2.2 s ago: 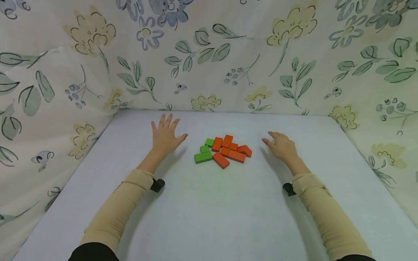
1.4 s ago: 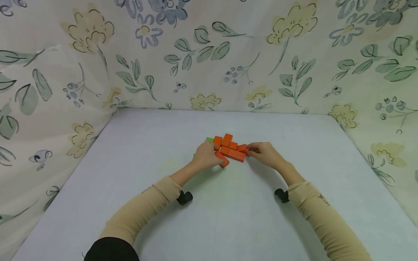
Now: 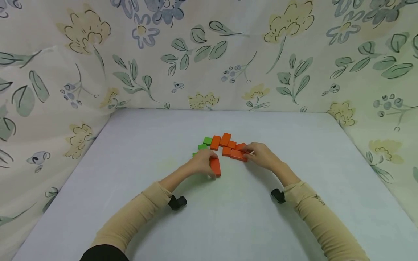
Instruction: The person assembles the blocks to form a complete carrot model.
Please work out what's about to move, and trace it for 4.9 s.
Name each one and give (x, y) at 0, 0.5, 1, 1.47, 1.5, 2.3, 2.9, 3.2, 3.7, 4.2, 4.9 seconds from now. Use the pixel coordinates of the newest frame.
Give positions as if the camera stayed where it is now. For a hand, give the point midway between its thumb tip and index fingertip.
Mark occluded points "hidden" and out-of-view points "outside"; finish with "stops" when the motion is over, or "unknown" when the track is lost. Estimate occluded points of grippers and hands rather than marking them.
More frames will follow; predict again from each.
orange rectangular block: (238, 155) (238, 159) (239, 160) (240, 161) (239, 161) (224, 169) stops
right hand: (243, 154) (242, 160) (239, 160) (238, 162) (238, 162) (223, 170) (220, 170) (219, 170) (219, 170) (226, 138) (215, 142)

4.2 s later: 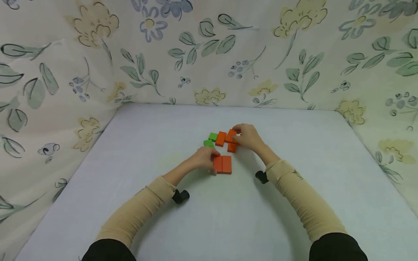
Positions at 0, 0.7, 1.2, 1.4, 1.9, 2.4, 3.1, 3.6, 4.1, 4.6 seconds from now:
orange rectangular block: (221, 138) (221, 139) (220, 134) (222, 132) (230, 140) (236, 160) (237, 165) stops
right hand: (232, 134) (221, 138) (220, 133) (223, 132) (231, 140) (236, 160) (237, 166) stops

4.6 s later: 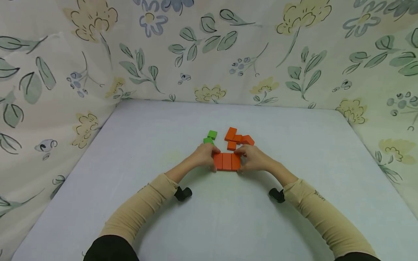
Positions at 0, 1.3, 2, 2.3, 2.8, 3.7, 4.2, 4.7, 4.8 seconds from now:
orange square block: (238, 138) (237, 137) (243, 142) (240, 153) (228, 171) (223, 179) (222, 176) stops
right hand: (236, 163) (237, 138) (244, 142) (241, 155) (229, 173) (223, 181) (224, 179) stops

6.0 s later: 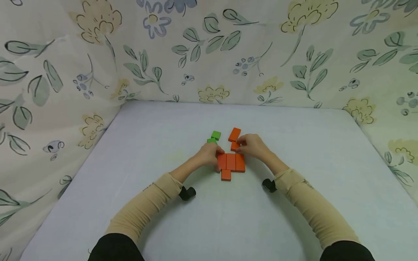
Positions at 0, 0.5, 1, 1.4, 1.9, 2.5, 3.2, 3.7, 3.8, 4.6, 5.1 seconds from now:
orange square block: (235, 146) (237, 146) (244, 153) (241, 167) (236, 178) (235, 175) stops
orange rectangular block: (234, 134) (234, 134) (234, 134) (234, 134) (234, 134) (234, 134) (234, 134) (234, 135) (233, 136) (235, 138) (236, 146)
right hand: (237, 147) (238, 146) (246, 154) (243, 170) (239, 180) (238, 179) (238, 165) (238, 131) (237, 132) (238, 139) (239, 148)

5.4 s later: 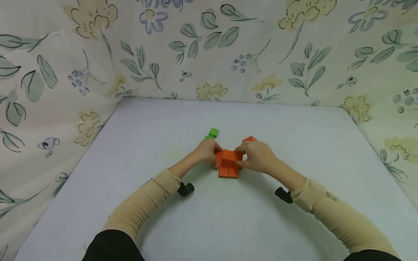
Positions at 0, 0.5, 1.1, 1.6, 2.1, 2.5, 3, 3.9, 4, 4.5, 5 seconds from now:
orange rectangular block: (233, 156) (230, 174) (228, 183) stops
orange triangular block: (250, 139) (250, 139) (250, 139) (250, 139) (250, 139) (250, 142) (251, 143) (253, 147) (252, 148) (240, 168) (231, 191)
right hand: (237, 159) (234, 177) (233, 187) (232, 186) (237, 160) (253, 137) (253, 143) (259, 148) (259, 148) (248, 170) (236, 193)

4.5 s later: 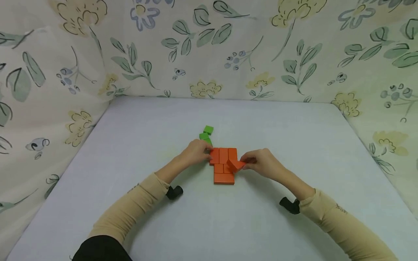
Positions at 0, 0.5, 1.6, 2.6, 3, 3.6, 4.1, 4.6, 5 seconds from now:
orange triangular block: (235, 165) (227, 188) stops
green rectangular block: (208, 141) (208, 141) (208, 141) (208, 141) (203, 144) (204, 143) (222, 141) stops
left hand: (213, 155) (213, 156) (213, 157) (208, 158) stops
right hand: (242, 167) (231, 190) (231, 186) (218, 139) (210, 139) (210, 143) (227, 142) stops

